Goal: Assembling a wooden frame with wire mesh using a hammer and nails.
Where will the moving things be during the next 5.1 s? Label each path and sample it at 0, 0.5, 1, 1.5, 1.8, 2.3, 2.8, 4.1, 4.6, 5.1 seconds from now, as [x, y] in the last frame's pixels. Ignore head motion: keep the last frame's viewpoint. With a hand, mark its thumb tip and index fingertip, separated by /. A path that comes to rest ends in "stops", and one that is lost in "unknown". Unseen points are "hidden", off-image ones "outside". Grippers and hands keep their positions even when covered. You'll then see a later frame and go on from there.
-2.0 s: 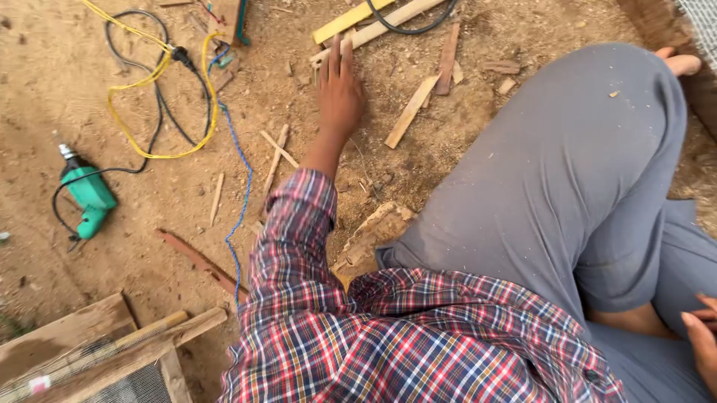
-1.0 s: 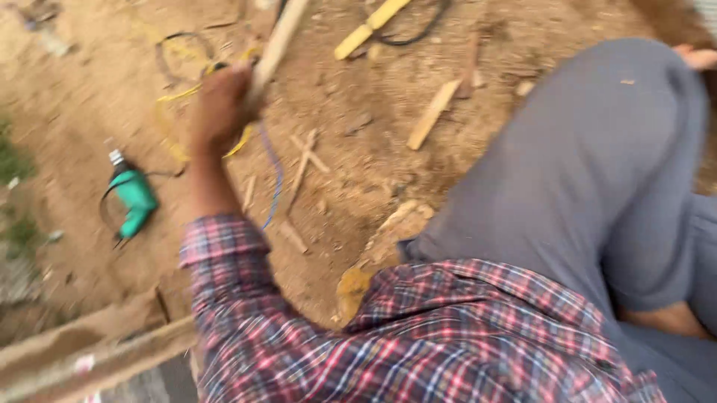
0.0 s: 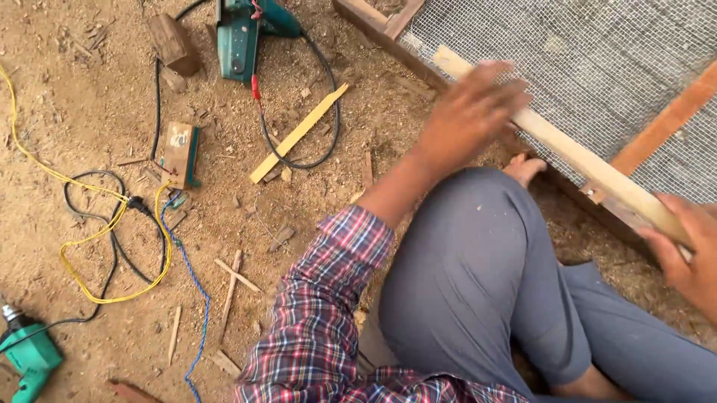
long pale wooden strip: [566, 148] [489, 98] [485, 101] [481, 102] [482, 101] [481, 97] [470, 104] [482, 107] [490, 115] [487, 109]
left hand: [514, 135]/[536, 100] [450, 88]/[457, 60] [451, 90]/[456, 61] [455, 84]/[455, 59] [460, 87]/[458, 59] [459, 87]/[458, 59] [443, 87]/[445, 60] [456, 86]/[456, 67] [459, 95]/[458, 75] [463, 95]/[464, 77]
right hand: [637, 229]/[665, 203] [547, 165]/[558, 137] [544, 167]/[553, 139] [545, 155]/[549, 143] [546, 156]/[548, 140] [545, 159]/[550, 139] [610, 165]/[613, 150] [565, 189]/[576, 175] [556, 190]/[567, 178] [558, 192]/[569, 178]

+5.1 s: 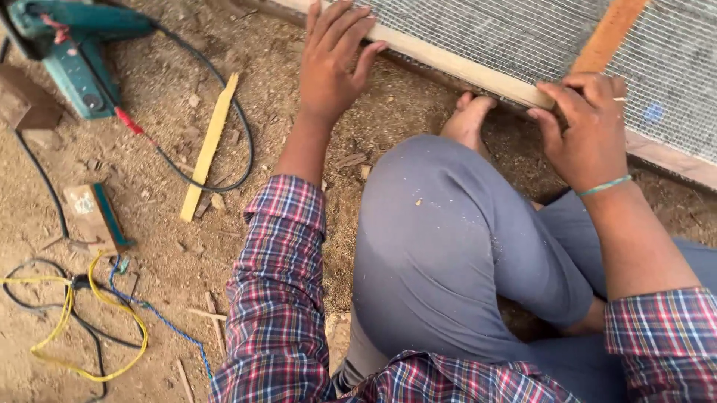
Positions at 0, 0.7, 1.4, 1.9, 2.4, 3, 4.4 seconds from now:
long pale wooden strip: [417, 48] [408, 53] [410, 59] [416, 58] [415, 55] [413, 67] [386, 62]
left hand: [381, 43]/[371, 19] [473, 71]/[482, 44] [515, 67]/[523, 41] [513, 72]/[525, 49] [519, 109]/[517, 81] [513, 102]/[517, 79] [476, 65]/[479, 11]
right hand: [538, 115]/[546, 95] [531, 119]/[540, 101] [529, 121]/[541, 105] [528, 121]/[543, 108] [531, 115]/[542, 101] [531, 113]/[539, 87] outside

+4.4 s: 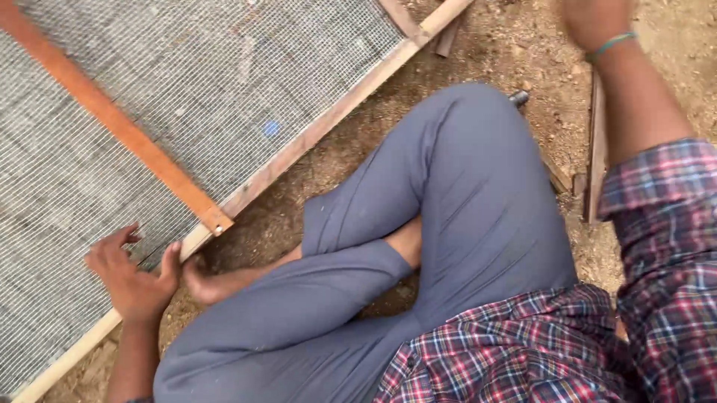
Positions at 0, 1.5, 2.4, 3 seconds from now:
long pale wooden strip: [106, 325] [123, 272] [124, 297] [131, 285]
left hand: [180, 245]/[137, 231] [191, 208]/[174, 196] [171, 223]/[162, 222] [203, 236]/[195, 231]
right hand: outside/[578, 10] [323, 120]/[319, 121] [225, 234]/[213, 225] [232, 227]/[223, 219]

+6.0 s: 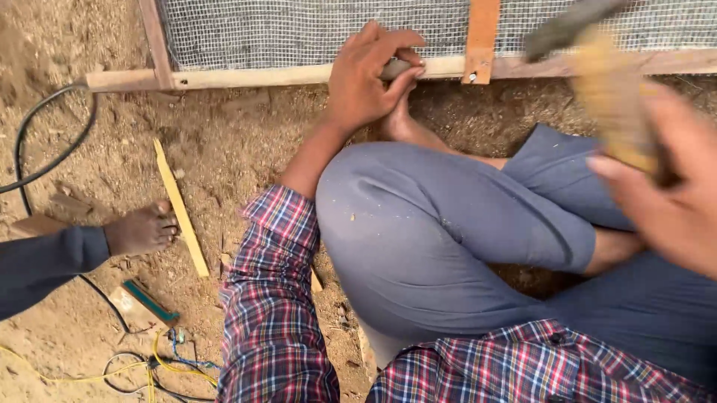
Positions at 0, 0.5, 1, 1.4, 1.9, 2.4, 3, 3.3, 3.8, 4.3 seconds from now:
long pale wooden strip: [317, 74] [308, 75] [302, 72] [302, 71] [304, 67] [306, 75] [312, 59] [312, 66] [306, 62] [310, 67]
wooden-handled hammer: hidden [476, 91] [471, 87] [469, 90] [468, 81] [471, 87] [565, 86] [565, 83] [563, 76] [534, 72]
small metal nail: hidden [428, 78] [425, 74] hidden hidden hidden [423, 60] stops
left hand: [418, 72]/[418, 40] [422, 83]/[411, 44] [421, 82]/[413, 42] [419, 81]/[413, 39] [422, 77]/[413, 40] [423, 81]/[412, 42] [425, 90]/[420, 56] stops

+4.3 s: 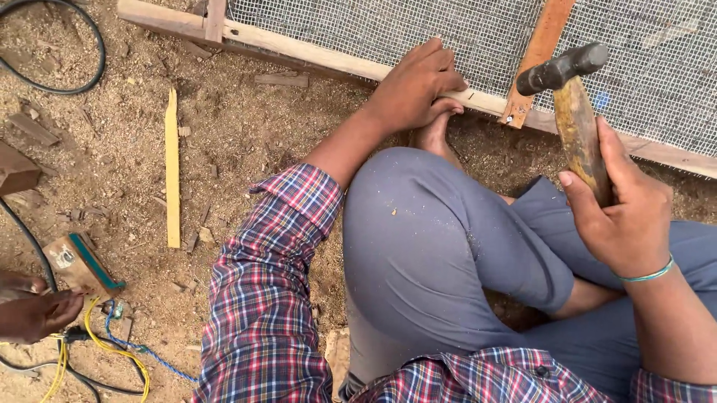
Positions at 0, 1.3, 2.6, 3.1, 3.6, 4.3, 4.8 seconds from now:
long pale wooden strip: [363, 67] [359, 66] [350, 56] stops
wooden-handled hammer: [577, 123] [521, 113] [639, 14] [632, 30] [600, 33] [544, 84] [584, 51]
left hand: [461, 113]/[461, 87] [449, 104]/[448, 85] [444, 93]/[443, 75] [443, 93]/[439, 76] [441, 91]/[439, 72] [439, 90]/[442, 72] [433, 87]/[434, 72]
right hand: [564, 177]/[603, 121] [548, 151]/[566, 97] [533, 134]/[541, 89] [558, 114]/[591, 49] [556, 105]/[577, 45] [555, 123]/[560, 86] [555, 127]/[587, 70]

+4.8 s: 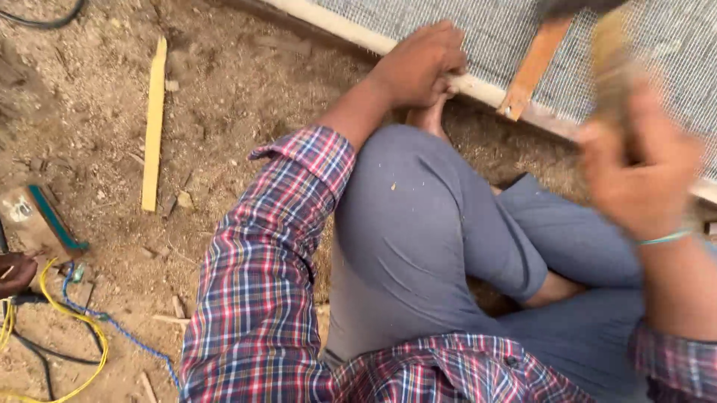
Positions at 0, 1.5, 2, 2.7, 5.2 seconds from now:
long pale wooden strip: [372, 41] [377, 37] [380, 35] [377, 33] [402, 41]
wooden-handled hammer: [614, 67] [613, 108] [529, 112] [526, 119] [526, 161]
left hand: [452, 89]/[455, 73] [460, 90]/[460, 71] [460, 89]/[463, 68] [461, 90]/[465, 66] [600, 261]/[641, 231]
right hand: [576, 137]/[614, 86] [561, 149]/[618, 103] [526, 151]/[562, 111] [525, 159]/[550, 110] [588, 246]/[580, 247]

